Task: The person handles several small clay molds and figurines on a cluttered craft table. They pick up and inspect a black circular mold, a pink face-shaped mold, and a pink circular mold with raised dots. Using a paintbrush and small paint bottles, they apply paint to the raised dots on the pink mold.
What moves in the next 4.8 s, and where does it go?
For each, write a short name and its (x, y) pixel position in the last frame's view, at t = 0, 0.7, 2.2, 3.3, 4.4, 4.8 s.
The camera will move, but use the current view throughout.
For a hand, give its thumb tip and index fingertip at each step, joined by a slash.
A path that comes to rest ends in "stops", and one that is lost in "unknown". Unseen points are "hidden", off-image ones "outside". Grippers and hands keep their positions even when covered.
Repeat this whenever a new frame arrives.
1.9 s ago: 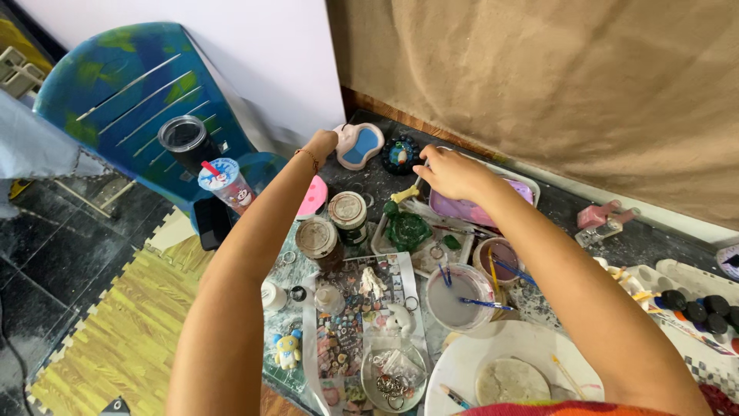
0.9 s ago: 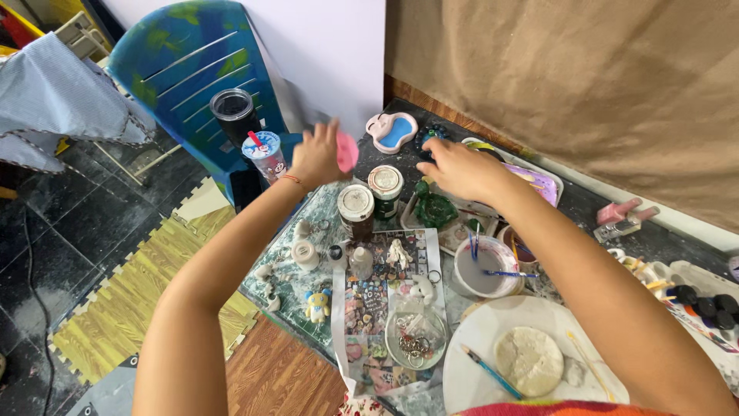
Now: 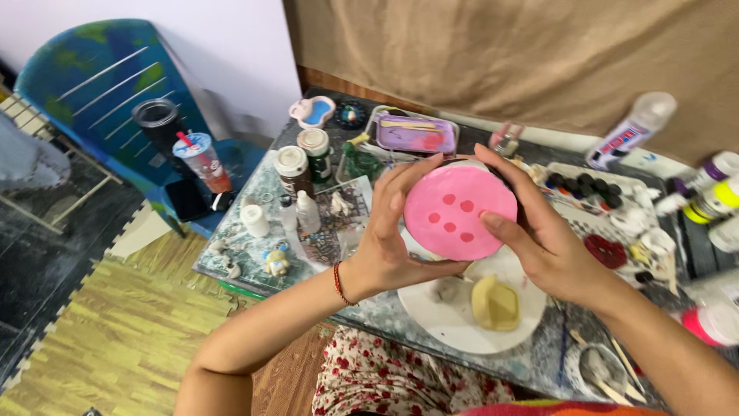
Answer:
pink round mold with dots: (460, 211) (506, 265) (415, 250) (398, 270) (439, 335) (469, 337)
flat cream disc: (459, 260) (459, 260) (459, 260) (588, 269) (564, 284) (564, 284)
white round turntable: (471, 295) (471, 295) (471, 295) (471, 295) (474, 284) (476, 276)
teal craft knife: (424, 257) (424, 257) (424, 257) (424, 257) (497, 287) (510, 289)
left hand: (466, 258)/(397, 199) (523, 316)/(463, 237) (444, 289)/(390, 211) (422, 308)/(392, 230) (444, 377)/(456, 295) (474, 378)/(483, 304)
right hand: (484, 217)/(479, 153) (602, 292)/(571, 217) (473, 345)/(512, 305) (614, 290)/(623, 282) (494, 323)/(481, 294) (495, 284)/(503, 267)

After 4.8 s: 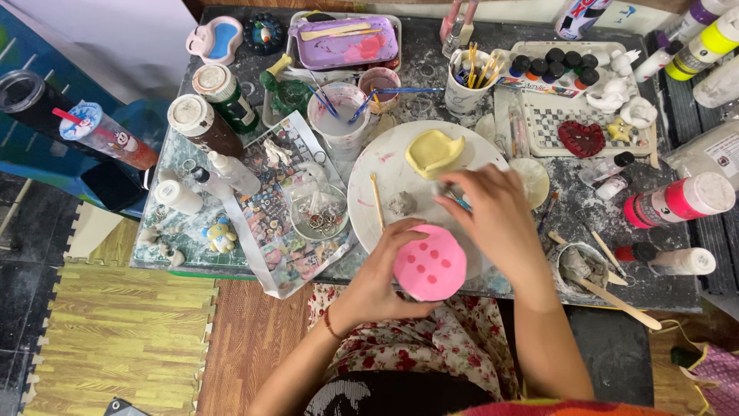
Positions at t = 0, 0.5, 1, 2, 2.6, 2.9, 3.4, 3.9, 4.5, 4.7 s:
pink round mold with dots: (430, 262) (447, 252) (445, 249) (440, 250) stops
small clear bottle with red-and-white label: (214, 184) (214, 184) (214, 184) hidden (263, 207) (390, 218) (441, 220) (418, 195) (412, 202) (408, 204)
small black bottle cap: (200, 174) (200, 174) (200, 174) hidden (230, 207) (359, 216) (389, 202) (419, 188) (413, 195) (409, 198)
left hand: (432, 308)/(424, 233) (452, 290)/(439, 219) (427, 262)/(427, 223) (189, 194)/(167, 164) (249, 219)/(232, 195) (373, 229)/(362, 201) (439, 196)/(431, 204) (441, 184)/(414, 185) (430, 191)/(408, 193) (426, 193)/(404, 195)
right hand: (438, 206)/(444, 184) (462, 228)/(466, 195) (444, 228)/(453, 221) (308, 223)/(305, 208) (317, 233)/(305, 182) (386, 241)/(376, 197) (437, 240)/(449, 200) (537, 245)/(554, 247) (537, 257)/(546, 262) (535, 260)/(551, 268)

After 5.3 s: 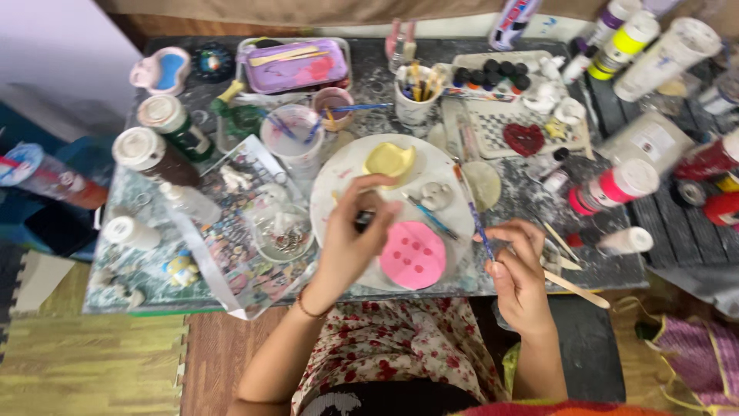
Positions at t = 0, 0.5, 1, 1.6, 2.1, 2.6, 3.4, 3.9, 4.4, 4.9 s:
small clear bottle with red-and-white label: (366, 223) (330, 223) (260, 218) hidden hidden hidden hidden hidden hidden hidden
small black bottle cap: (364, 218) (326, 218) (253, 211) hidden hidden (254, 106) (232, 99) (219, 134) (241, 125) (305, 147)
blue paintbrush with orange bristles: (476, 217) (439, 201) (293, 137) (301, 114) (306, 95) (294, 90) (303, 70) (294, 86) (447, 79) (584, 192)
left hand: (394, 210)/(387, 183) (360, 203)/(358, 187) (258, 211)/(245, 183) (245, 109)/(240, 87) (266, 103)/(263, 82) (281, 97)/(282, 80) (252, 84)/(257, 75) (226, 140)/(233, 105) (253, 128)/(260, 112) (252, 170)/(240, 162)
right hand: (487, 259)/(492, 270) (444, 210)/(449, 206) (277, 129)/(290, 114) (270, 111)/(273, 91) (292, 54)/(307, 56) (282, 55)/(294, 57) (295, 24)/(312, 24) (279, 61)/(296, 52) (490, 70)/(490, 73) (674, 249)/(632, 224)

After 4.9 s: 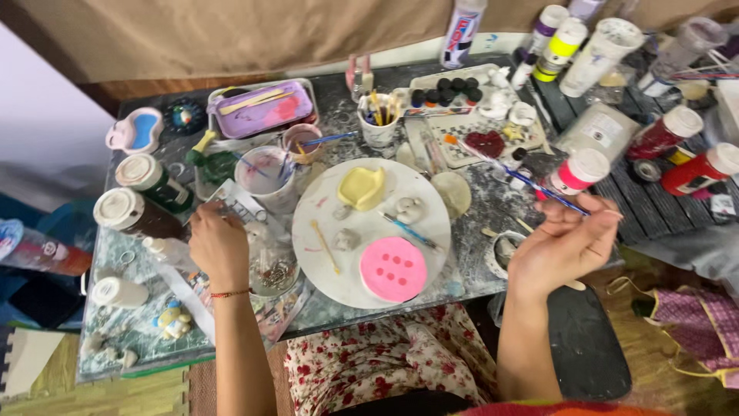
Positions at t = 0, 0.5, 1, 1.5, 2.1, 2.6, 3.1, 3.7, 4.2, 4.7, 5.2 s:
small clear bottle with red-and-white label: hidden hidden (381, 241) (507, 304) (544, 317) (537, 306) (532, 293) (528, 278) (525, 273) (518, 290) (529, 303)
small black bottle cap: (269, 187) (327, 196) (380, 205) (509, 263) (543, 274) (537, 267) (530, 256) (521, 243) (525, 240) (531, 253) (537, 265)
blue paintbrush with orange bristles: (533, 185) (335, 210) (474, 225) (603, 313) (617, 330) (610, 321) (611, 301) (588, 292) (592, 295) (595, 297) (596, 300)
crumpled white tissue: hidden hidden (411, 184) (571, 252) (595, 264) (579, 258) (579, 243) (576, 239) (578, 237) (571, 252) (595, 268)
left hand: (230, 216)/(217, 210) (227, 216)/(218, 219) (417, 203)/(425, 180) (519, 238)/(532, 255) (574, 277)/(586, 257) (568, 270)/(576, 266) (536, 233)/(547, 254) (561, 241)/(561, 240) (565, 237)/(565, 234) (549, 244)/(556, 249) (576, 280)/(583, 271)
right hand: (613, 222)/(576, 206) (390, 213)/(382, 207) (514, 244)/(530, 246) (638, 348)/(653, 357) (646, 374)/(662, 384) (644, 362)/(665, 375) (645, 338)/(659, 348) (610, 324)/(616, 317) (619, 328)/(622, 320) (622, 325)/(621, 318) (609, 322)/(612, 318)

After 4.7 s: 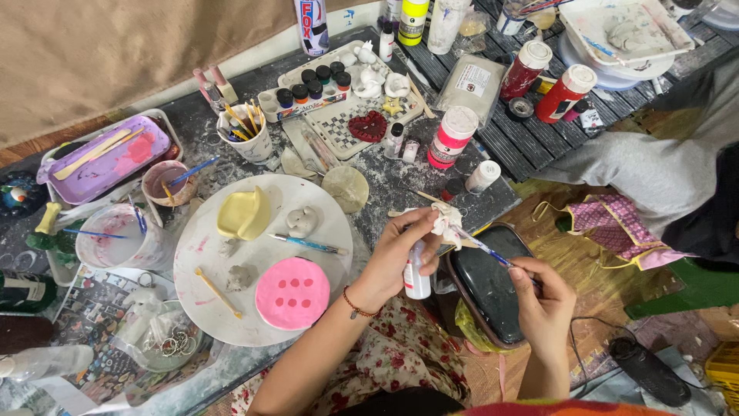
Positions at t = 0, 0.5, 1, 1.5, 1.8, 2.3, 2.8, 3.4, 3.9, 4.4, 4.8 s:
small clear bottle with red-and-white label: (416, 273) (428, 282) (432, 280) (429, 275) (440, 280) (440, 276) (421, 269) (377, 305) outside outside outside
small black bottle cap: (416, 234) (426, 242) (427, 246) (419, 238) (437, 242) (427, 239) (406, 233) (352, 266) outside outside (59, 375)
blue paintbrush with orange bristles: (490, 252) (490, 255) (485, 256) (490, 262) (498, 263) (491, 267) (472, 261) (446, 256) (168, 273) (48, 336) (68, 320)
crumpled white tissue: (447, 223) (469, 233) (468, 234) (460, 227) (473, 229) (462, 224) (439, 217) (402, 232) outside outside outside
left hand: (430, 219)/(439, 222) (460, 247)/(466, 235) (463, 243)/(459, 235) (454, 231)/(456, 222) (471, 235)/(474, 228) (460, 229)/(464, 224) (435, 220)/(440, 215) (379, 245)/(390, 235) outside outside outside
right hand: (515, 270)/(513, 264) (504, 271)/(506, 267) (499, 275)/(503, 271) (504, 278)/(509, 274) (514, 285)/(518, 281) (507, 289)/(512, 286) (493, 284)/(484, 283) (467, 265)/(452, 273) (222, 346)/(194, 286) (72, 367)/(31, 347) (48, 346)/(68, 350)

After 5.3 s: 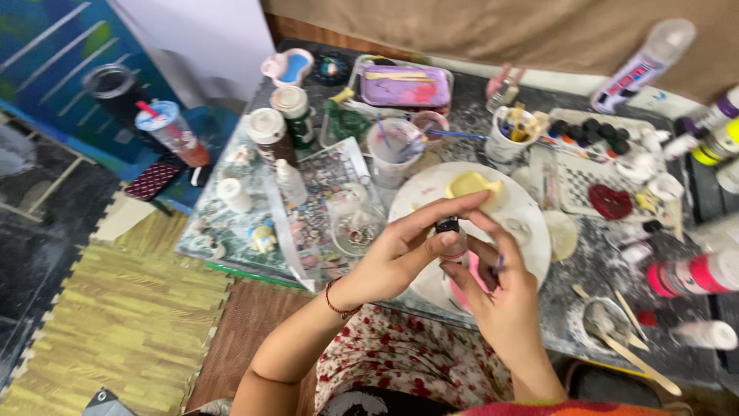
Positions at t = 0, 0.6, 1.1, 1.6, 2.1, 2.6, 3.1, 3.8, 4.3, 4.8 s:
small clear bottle with red-and-white label: (454, 248) (539, 321) (552, 306) (550, 318) (548, 335) (565, 325) (566, 301) (573, 292) (602, 294) (599, 293)
small black bottle cap: (447, 225) (535, 290) (555, 281) (549, 280) hidden hidden hidden (556, 232) hidden hidden
blue paintbrush with orange bristles: (499, 263) (571, 322) hidden hidden hidden hidden (547, 301) hidden hidden (630, 321)
left hand: (451, 241)/(476, 201) (536, 304)/(572, 277) (558, 295)/(579, 274) (583, 280)/(608, 212) (565, 314)/(550, 301) (589, 296)/(558, 285) (581, 264)/(541, 262) (574, 248)/(577, 206) (522, 208)/(533, 207) (536, 229)/(559, 206)
right hand: (452, 266)/(475, 218) (529, 324)/(537, 280) (520, 305)/(552, 283) (517, 318)/(545, 284) (520, 342)/(527, 317) (528, 319)/(549, 295) (535, 300)/(573, 282) (547, 291)/(587, 277) (576, 290)/(617, 281) (570, 294)/(614, 282)

